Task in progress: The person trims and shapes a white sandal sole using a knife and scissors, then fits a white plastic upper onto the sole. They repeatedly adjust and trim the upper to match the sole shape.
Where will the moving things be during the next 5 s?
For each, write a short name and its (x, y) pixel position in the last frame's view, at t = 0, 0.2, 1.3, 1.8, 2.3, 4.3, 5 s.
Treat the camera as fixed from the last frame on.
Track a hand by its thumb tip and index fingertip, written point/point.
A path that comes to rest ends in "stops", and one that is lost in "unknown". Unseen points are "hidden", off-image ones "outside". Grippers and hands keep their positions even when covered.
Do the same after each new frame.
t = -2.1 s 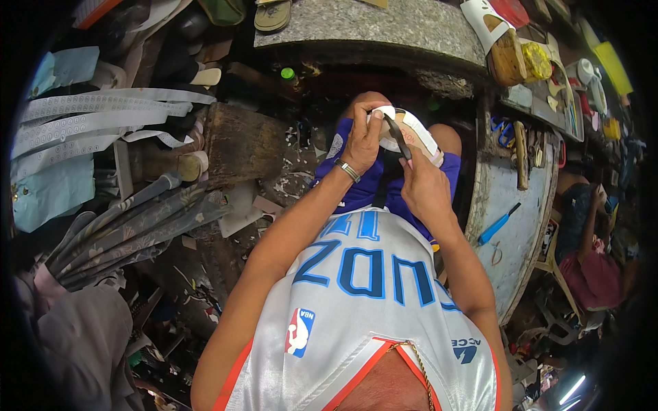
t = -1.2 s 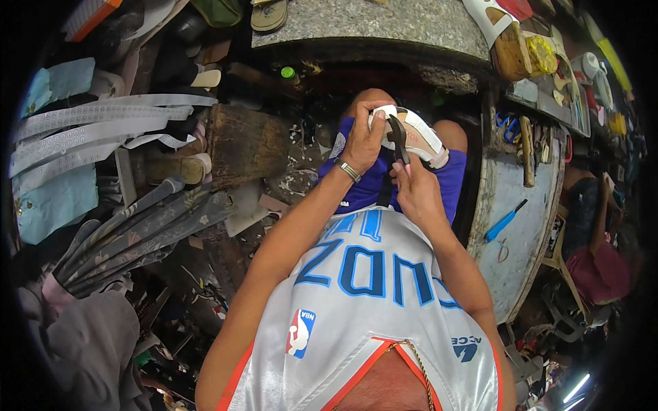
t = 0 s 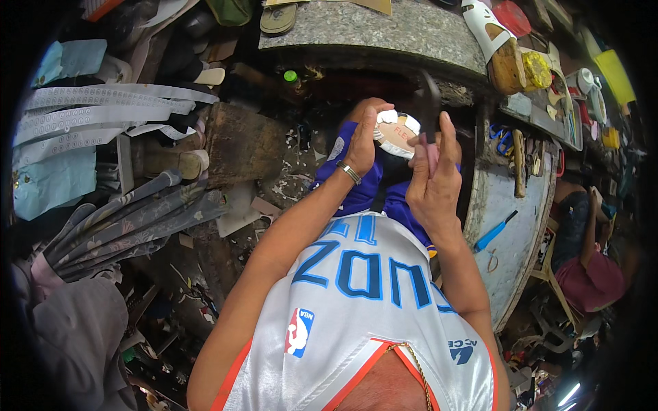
white cut-out sandal: (396, 134) (404, 135) (396, 132) (400, 167) (407, 168) (403, 174) (405, 176)
pink-handled pliers: (431, 128) (390, 119) (434, 90) (466, 52) stops
blue-handled knife: (493, 233) (493, 233) (493, 233) (493, 233) (490, 234) (430, 149) (431, 159)
left hand: (368, 108)/(391, 108) (358, 106)/(387, 104) (362, 108)/(376, 100) (408, 118)/(417, 125) (407, 113)/(428, 132) (400, 120)/(417, 138) (404, 120)/(422, 141)
right hand: (417, 153)/(437, 122) (401, 151)/(398, 112) (431, 113)/(447, 84) (450, 95)/(465, 79) (494, 225)/(505, 230) (433, 166)/(433, 148) (430, 177)/(436, 152)

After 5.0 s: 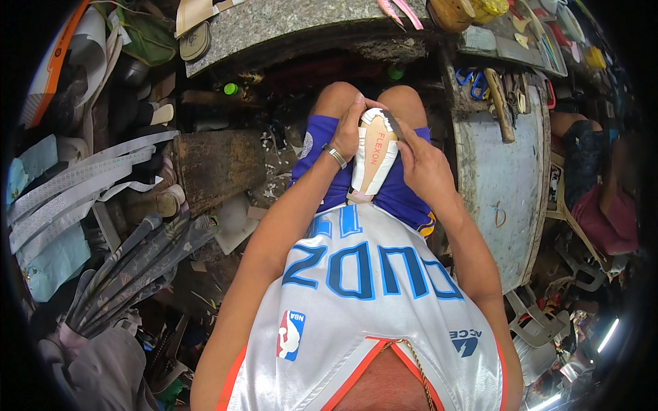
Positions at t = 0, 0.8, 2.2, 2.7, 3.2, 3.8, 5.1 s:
white cut-out sandal: (375, 151) (376, 150) (343, 168) (316, 175) (342, 140) (354, 131) (364, 116)
blue-handled knife: (395, 127) (397, 139) (495, 130) (512, 90) (512, 86) (519, 63) (406, 197)
beige rubber band: (360, 197) (360, 197) hidden (348, 156) (358, 90) (359, 82) (363, 71)
left hand: (357, 94)/(384, 110) (372, 97)/(386, 112) (343, 159)/(334, 139) (312, 199)/(303, 146) (321, 125)/(346, 129) (333, 114)/(363, 118) (334, 102)/(368, 99)
right hand: (400, 146)/(399, 118) (403, 159)/(403, 131) (492, 111)/(494, 99) (506, 69)/(503, 68) (505, 64)/(502, 64) (505, 80)/(510, 61) (398, 178)/(387, 169)

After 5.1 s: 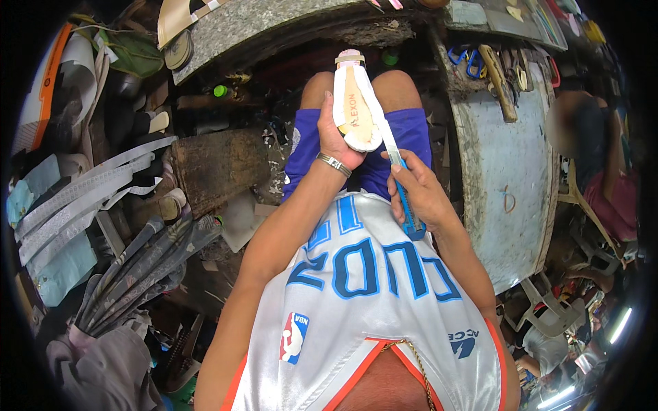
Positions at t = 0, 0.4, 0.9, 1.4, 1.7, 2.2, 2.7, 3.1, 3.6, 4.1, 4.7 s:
blue-handled knife: (402, 185) (401, 186) (394, 175) (394, 180) (389, 170) (391, 175) (390, 177) (387, 177) (385, 178) (384, 178) (386, 189)
right hand: (392, 166)/(382, 157) (392, 171)/(384, 164) (387, 165)/(381, 164) (387, 174)/(381, 175) (380, 162)/(376, 164) (383, 168)/(379, 169) (383, 169)/(378, 168) (379, 162)/(376, 159) (379, 162)/(376, 160) (377, 159)/(378, 161) (381, 168)/(378, 163)

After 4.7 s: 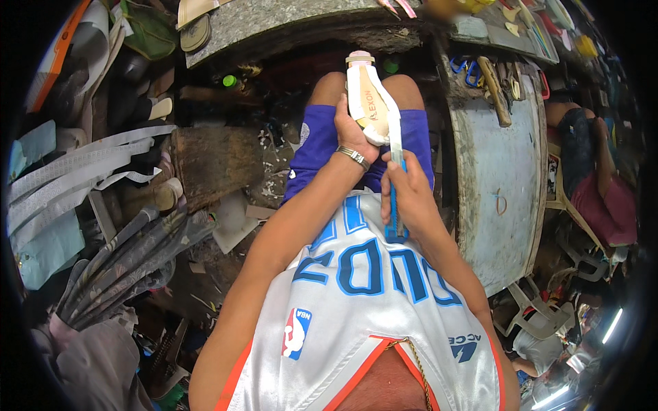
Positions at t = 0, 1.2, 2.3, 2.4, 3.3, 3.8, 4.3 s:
white cut-out sandal: (369, 100) (362, 106) (346, 34) (344, 28) (307, 71) (363, 78) (358, 77)
wooden shoe last: hidden hidden (385, 91) (386, 98) (352, 110) (387, 130) (378, 129)
blue-handled knife: (397, 180) (450, 185) (503, 184) stops
beige rubber band: (360, 59) (359, 60) (377, 119) (378, 144) (385, 142) hidden hidden
left hand: (341, 92)/(370, 86) (295, 93)/(296, 99) (351, 30)/(357, 12) outside (277, 60)/(316, 48) (340, 66)/(361, 66) (319, 68)/(350, 66)
right hand: (389, 162)/(384, 159) (460, 165)/(461, 161) (465, 157)/(493, 149) (419, 166)/(451, 132) (399, 144)/(395, 133) (374, 145)/(365, 126) (357, 161)/(363, 120)

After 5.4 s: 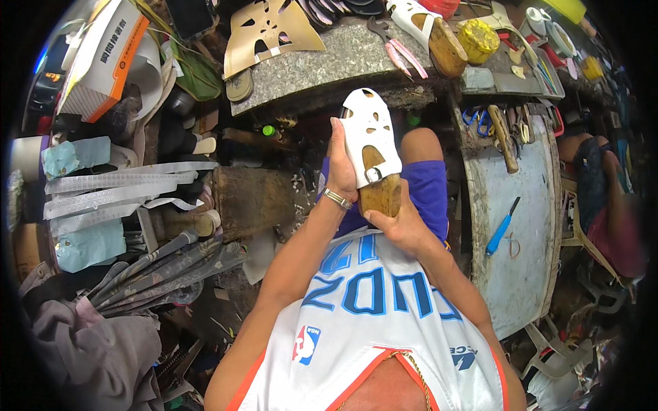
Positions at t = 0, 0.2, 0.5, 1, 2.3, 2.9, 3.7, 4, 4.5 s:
white cut-out sandal: (370, 136) (364, 129) (300, 89) (299, 108) outside stops
wooden shoe last: (378, 187) (373, 186) (371, 189) (356, 50) (370, 22) stops
white cut-out sandal: (413, 18) (413, 18) (413, 18) (413, 18) (422, 24) (383, 93) (362, 110) (280, 53) (333, 81)
wooden shoe last: (446, 48) (446, 48) (446, 48) (446, 48) (453, 59) (404, 156) (393, 169) (405, 145) (437, 44)
left hand: (330, 119)/(374, 115) (330, 107)/(370, 107) (262, 86)/(292, 69) (257, 100)/(300, 79) outside (335, 75)/(381, 72) (305, 102)/(367, 90) (223, 61)/(262, 27) (301, 31)/(357, 49)
right hand: (367, 213)/(387, 180) (368, 215)/(388, 181) (377, 241)/(386, 206) (351, 74)/(380, 70) (449, 52)/(444, 55) (398, 158)/(411, 132) (375, 200)/(402, 148) (402, 213)/(407, 154) (432, 57)/(458, 56)

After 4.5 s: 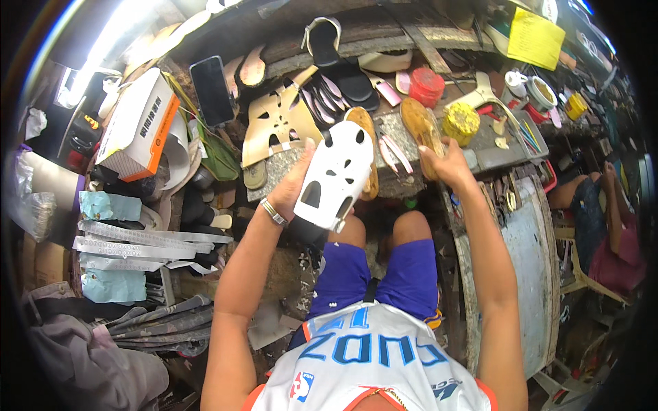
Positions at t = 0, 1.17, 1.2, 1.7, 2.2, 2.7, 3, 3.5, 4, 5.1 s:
white cut-out sandal: (325, 43) (380, 53) (383, 56) (413, 29) outside hidden hidden hidden hidden hidden
white cut-out sandal: (333, 180) (412, 118) (415, 119) (459, 98) (478, 6) hidden hidden hidden hidden hidden
wooden shoe last: (425, 134) hidden hidden (425, 140) (425, 140) (425, 140) (425, 140) (424, 138) (425, 167) (376, 225)
black insole: (253, 67) (253, 67) (253, 67) (253, 67) (252, 56) (255, 58) (261, 76) (286, 141) (338, 205) (370, 175)
left hand: (306, 139)/(352, 152) (385, 112)/(379, 104) (392, 121)/(386, 109) (424, 137)/(423, 101) (259, 83)/(260, 61) (252, 70)/(244, 69) (258, 50)/(255, 39) (307, 182)/(294, 147) (348, 196)/(358, 183) (335, 208)/(384, 195)
right hand: (421, 147)/(445, 140) (457, 144)/(428, 134) (457, 145)/(428, 135) (502, 146)/(474, 116) (520, 40)/(492, 15) outside (480, 6)/(464, 7) (434, 145)/(445, 150) (434, 198)/(443, 178) (369, 274)/(395, 244)

